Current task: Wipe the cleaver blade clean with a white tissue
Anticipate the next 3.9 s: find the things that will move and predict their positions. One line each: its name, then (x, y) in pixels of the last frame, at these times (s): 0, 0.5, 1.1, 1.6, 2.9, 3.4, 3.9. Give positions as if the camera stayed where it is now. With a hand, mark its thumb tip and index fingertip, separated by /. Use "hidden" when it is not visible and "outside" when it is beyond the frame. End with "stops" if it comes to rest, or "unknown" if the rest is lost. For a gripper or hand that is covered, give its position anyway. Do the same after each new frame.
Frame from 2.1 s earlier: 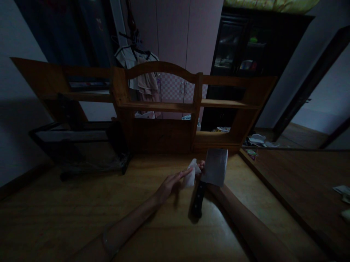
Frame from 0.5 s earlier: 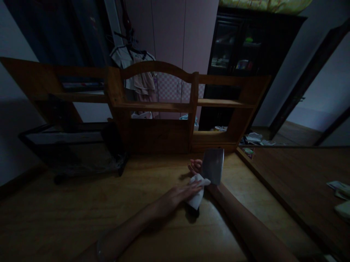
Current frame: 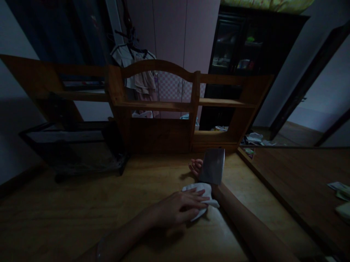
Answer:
white tissue: (201, 198) (201, 193) (200, 197) (196, 229) (198, 184) (198, 187) (193, 189)
left hand: (200, 214)/(214, 206) (199, 204)/(207, 184) (197, 221)/(213, 197) (198, 212)/(188, 220) (199, 199)/(208, 186) (200, 198)/(207, 182) (193, 188)/(201, 181)

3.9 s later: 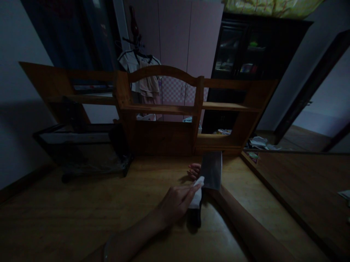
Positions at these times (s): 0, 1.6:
white tissue: (196, 193) (198, 216)
left hand: (196, 192)/(205, 185) (204, 213)/(210, 227)

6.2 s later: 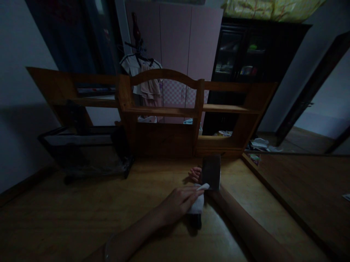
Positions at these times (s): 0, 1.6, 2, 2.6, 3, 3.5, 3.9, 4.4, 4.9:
steel cleaver with black handle: hidden (208, 182) (208, 183) (208, 183) (208, 184) (208, 183) (207, 184) (222, 177) (233, 177)
white tissue: (197, 199) (199, 197) (199, 197) (188, 210) (200, 213) (190, 234) (181, 188) (198, 208) (205, 206)
left hand: (200, 195)/(209, 191) (201, 199)/(211, 191) (201, 199)/(210, 192) (189, 185)/(197, 208) (199, 201)/(212, 217) (199, 205)/(198, 233) (177, 174)/(185, 182) (199, 193)/(204, 203) (206, 203)/(212, 199)

